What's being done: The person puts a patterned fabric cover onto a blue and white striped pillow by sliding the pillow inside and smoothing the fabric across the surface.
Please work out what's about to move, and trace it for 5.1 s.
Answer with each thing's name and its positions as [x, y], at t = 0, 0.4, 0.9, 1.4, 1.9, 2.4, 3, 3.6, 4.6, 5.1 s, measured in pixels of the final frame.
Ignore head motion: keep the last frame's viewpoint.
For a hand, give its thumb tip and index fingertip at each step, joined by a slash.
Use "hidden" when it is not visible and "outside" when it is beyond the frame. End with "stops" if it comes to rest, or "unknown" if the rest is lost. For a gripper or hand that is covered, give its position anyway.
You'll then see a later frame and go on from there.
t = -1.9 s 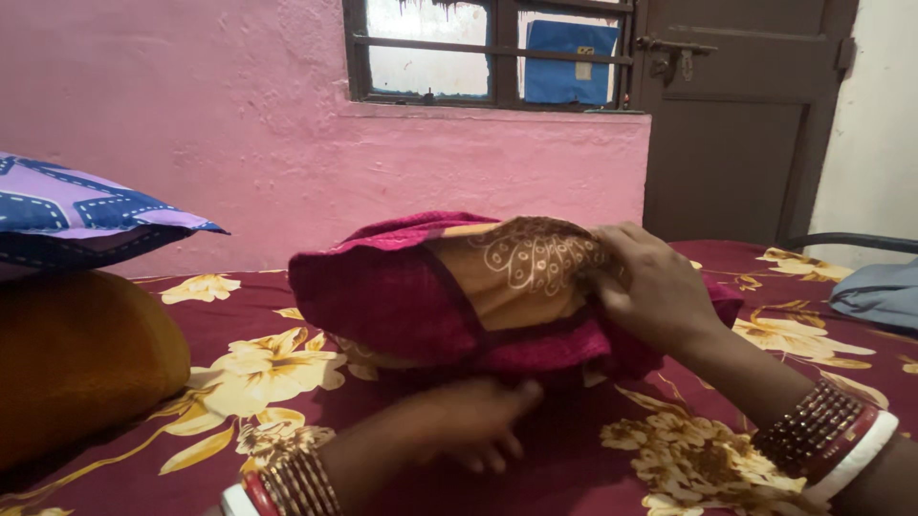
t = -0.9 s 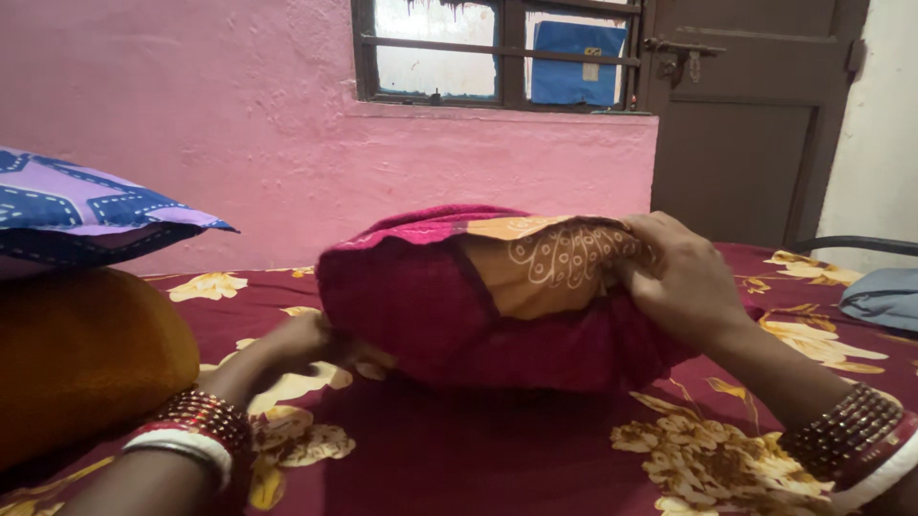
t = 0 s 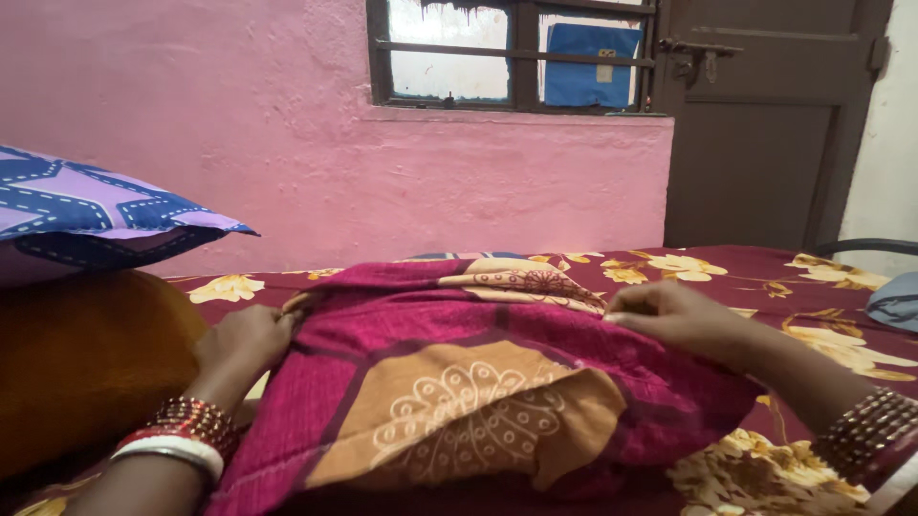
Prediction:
magenta patterned pillow cover: [480, 358] [481, 361] [489, 341] [482, 343] [501, 331] [505, 364] [507, 363] [508, 367] [484, 360] [457, 374]
blue striped pillow: [459, 257] [452, 259] [446, 260] [440, 261] [437, 261] [435, 261] [432, 260] [432, 260] [442, 257] [442, 260]
left hand: [299, 309]/[282, 316] [426, 306]/[411, 279] [426, 286]/[417, 282] [517, 415]/[529, 360] [484, 311]/[487, 278] [532, 380]/[509, 378] [497, 399]/[469, 402] [520, 353]/[488, 343] [401, 331]/[398, 323] [318, 401]/[302, 412]
right hand: [607, 320]/[604, 333] [604, 347]/[592, 342] [612, 299]/[608, 297] [638, 407]/[622, 408] [585, 345]/[569, 360] [649, 304]/[650, 328] [643, 371]/[634, 383] [640, 338]/[631, 361] [612, 317]/[619, 328] [534, 384]/[531, 381]

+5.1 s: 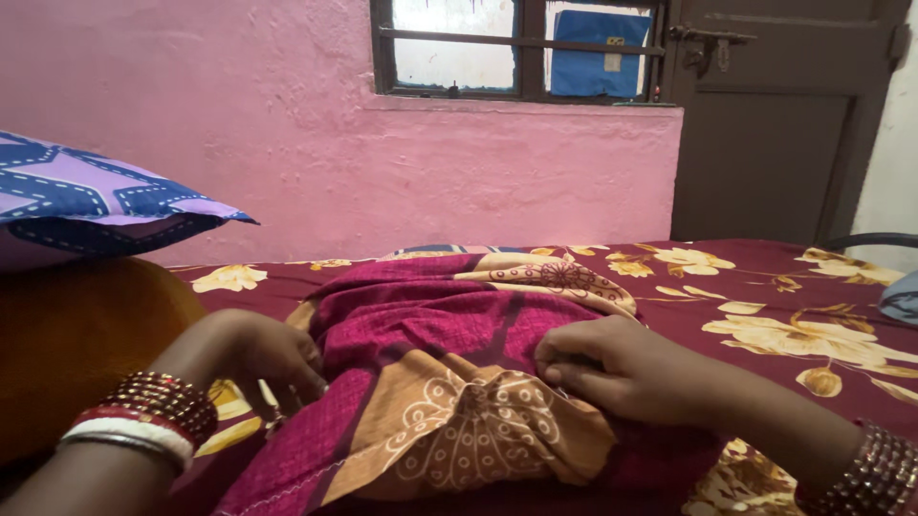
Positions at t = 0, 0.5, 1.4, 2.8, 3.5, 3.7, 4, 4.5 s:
magenta patterned pillow cover: [466, 365] [458, 355] [469, 359] [493, 329] [498, 351] [497, 352] [494, 352] [483, 360]
blue striped pillow: [452, 249] [435, 248] [435, 251] hidden [432, 253] stops
left hand: [325, 391]/[309, 402] [312, 335]/[310, 336] [456, 329]/[443, 329] [441, 366]/[444, 336] [441, 408]/[439, 362] [447, 414]/[445, 359] [443, 413]/[444, 353] [361, 351]/[333, 372]
right hand: [547, 377]/[543, 374] [545, 375]/[534, 364] [576, 312]/[580, 312] [646, 334]/[633, 333] [628, 320]/[621, 325] [630, 310]/[617, 310] [642, 282]/[632, 284] [650, 267]/[648, 298]

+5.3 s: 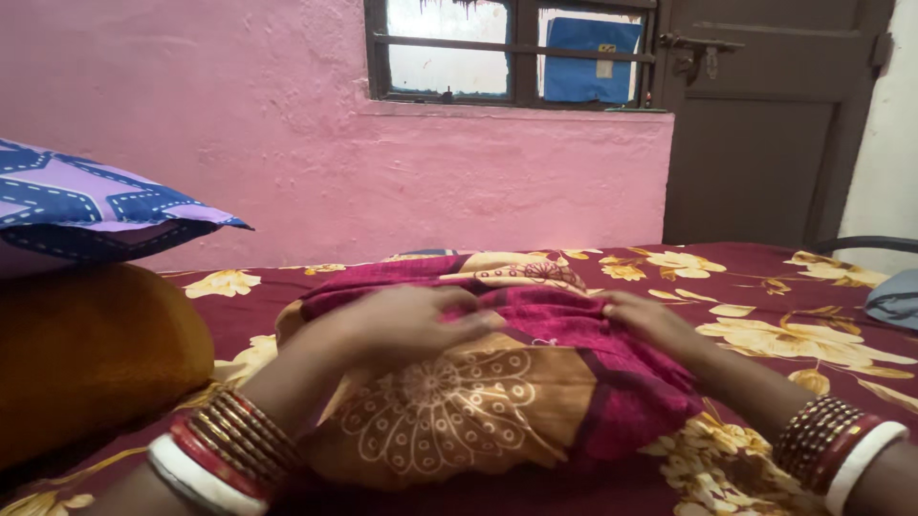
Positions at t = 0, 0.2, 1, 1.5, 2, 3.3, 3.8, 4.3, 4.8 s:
magenta patterned pillow cover: [488, 358] [491, 351] [502, 293] [442, 348] [462, 354] [474, 343] [476, 318] [492, 322] [487, 339]
blue striped pillow: [427, 252] [430, 254] [705, 233] [664, 330] [647, 321] [699, 322] [675, 319] [663, 309] [667, 335]
left hand: [492, 326]/[476, 306] [554, 468]/[496, 331] [419, 285]/[445, 277] [365, 331]/[355, 324] [378, 330]/[354, 321] [422, 395]/[424, 325] [378, 338]/[390, 306] [359, 335]/[359, 311] [493, 422]/[509, 321]
right hand: [614, 311]/[595, 307] [614, 288]/[594, 292] [606, 245]/[605, 271] [498, 391]/[496, 319] [628, 372]/[631, 374] [565, 361]/[562, 320] [559, 361]/[539, 356] [610, 368]/[599, 361] [653, 316]/[648, 293]

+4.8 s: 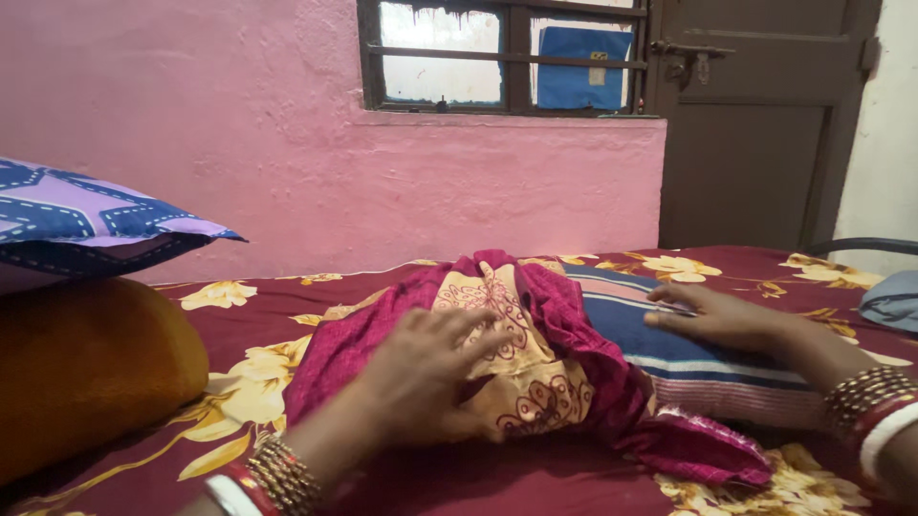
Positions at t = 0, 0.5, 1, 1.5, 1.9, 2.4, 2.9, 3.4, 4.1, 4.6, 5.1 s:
magenta patterned pillow cover: [488, 351] [456, 321] [409, 341] [426, 332] [442, 310] [440, 319] [464, 246] [449, 304] [455, 315] [456, 313] [445, 312]
blue striped pillow: [667, 344] [655, 365] [582, 405] [618, 416] [616, 422] [586, 417] [491, 389] [483, 423] [490, 437] [499, 427] [487, 424]
left hand: [494, 436]/[508, 333] [442, 312]/[461, 281] [387, 311]/[392, 293] [574, 368]/[574, 362] [527, 366]/[521, 312] [436, 398]/[379, 330] [346, 296]/[341, 257] [335, 358]/[339, 354] [408, 380]/[391, 374] [378, 364]/[377, 350] [301, 381]/[288, 384]
right hand: [653, 324]/[648, 300] [619, 320]/[594, 286] [532, 350]/[527, 347] [557, 336]/[522, 271] [615, 300]/[601, 286] [622, 312]/[615, 316] [601, 268]/[592, 269] [567, 335]/[562, 317] [568, 367]/[561, 348] [584, 357]/[591, 348] [615, 351]/[614, 324]

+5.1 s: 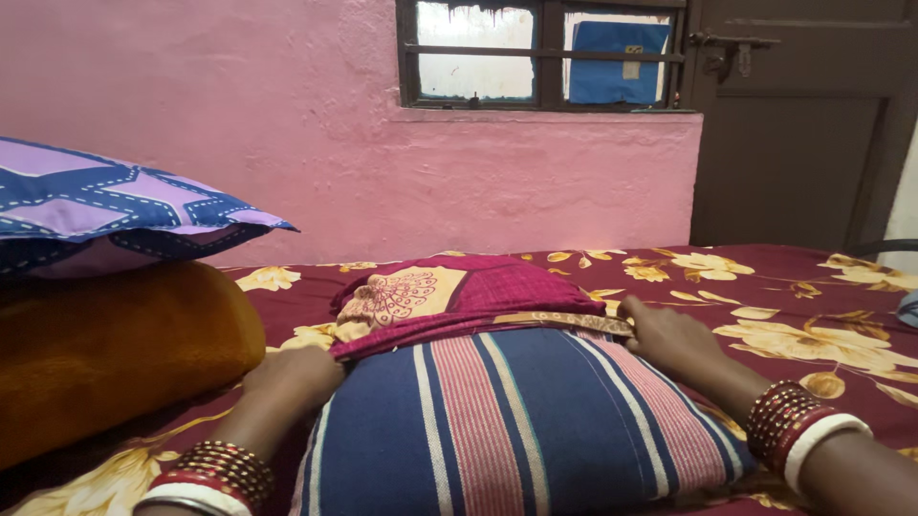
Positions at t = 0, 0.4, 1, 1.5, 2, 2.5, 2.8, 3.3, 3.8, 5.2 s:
magenta patterned pillow cover: [466, 301] [468, 292] [435, 250] [448, 284] [470, 299] [453, 301] [463, 318] [459, 340] [471, 338] [484, 234]
blue striped pillow: [502, 404] [496, 396] [490, 320] [481, 378] [460, 395] [474, 409] [447, 433] [480, 462] [497, 442] [518, 302]
left hand: [336, 358]/[324, 361] [358, 357]/[363, 384] [362, 323]/[370, 348] [356, 321]/[352, 350] [330, 353]/[304, 390] [362, 353]/[337, 308] [393, 349]/[407, 333] [434, 389]/[405, 414] [359, 328]/[362, 350] [388, 318]/[404, 309]
right hand: [627, 343]/[628, 318] [613, 367]/[607, 362] [607, 340]/[590, 314] [571, 306]/[567, 273] [510, 463]/[483, 348] [547, 335]/[550, 327] [510, 434]/[508, 391] [567, 445]/[555, 442] [564, 349]/[586, 324] [586, 343]/[572, 340]

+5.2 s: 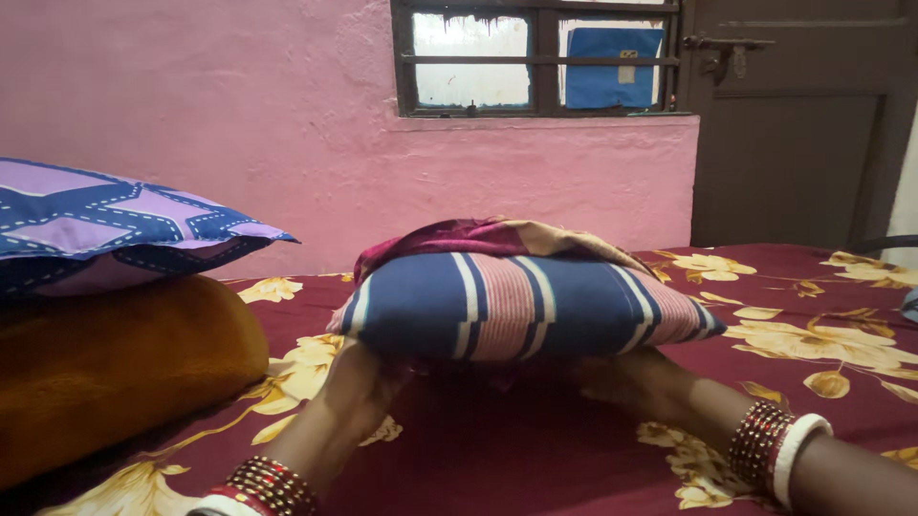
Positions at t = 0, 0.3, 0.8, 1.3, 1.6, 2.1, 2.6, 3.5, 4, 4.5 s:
magenta patterned pillow cover: [480, 238] [481, 229] [476, 259] [434, 274] [448, 262] [445, 277] [465, 293] [464, 306] [456, 301] [459, 354]
blue striped pillow: [516, 305] [523, 300] [517, 319] [505, 329] [496, 323] [503, 346] [450, 363] [451, 357] [473, 390] [501, 458]
left hand: [386, 325]/[402, 315] [334, 261]/[335, 252] [405, 254]/[373, 238] [469, 331]/[510, 272] [456, 316]/[488, 261] [465, 343]/[505, 292] [520, 414]/[547, 380] [315, 469]/[338, 466] [379, 387]/[367, 321] [351, 458]/[379, 443]
right hand: [587, 345]/[572, 342] [578, 365]/[572, 356] [608, 254]/[603, 234] [551, 412]/[524, 388] [552, 384]/[544, 384] [537, 432]/[528, 424] [654, 304]/[639, 308] [665, 241]/[664, 257] [573, 339]/[566, 292] [599, 398]/[592, 391]

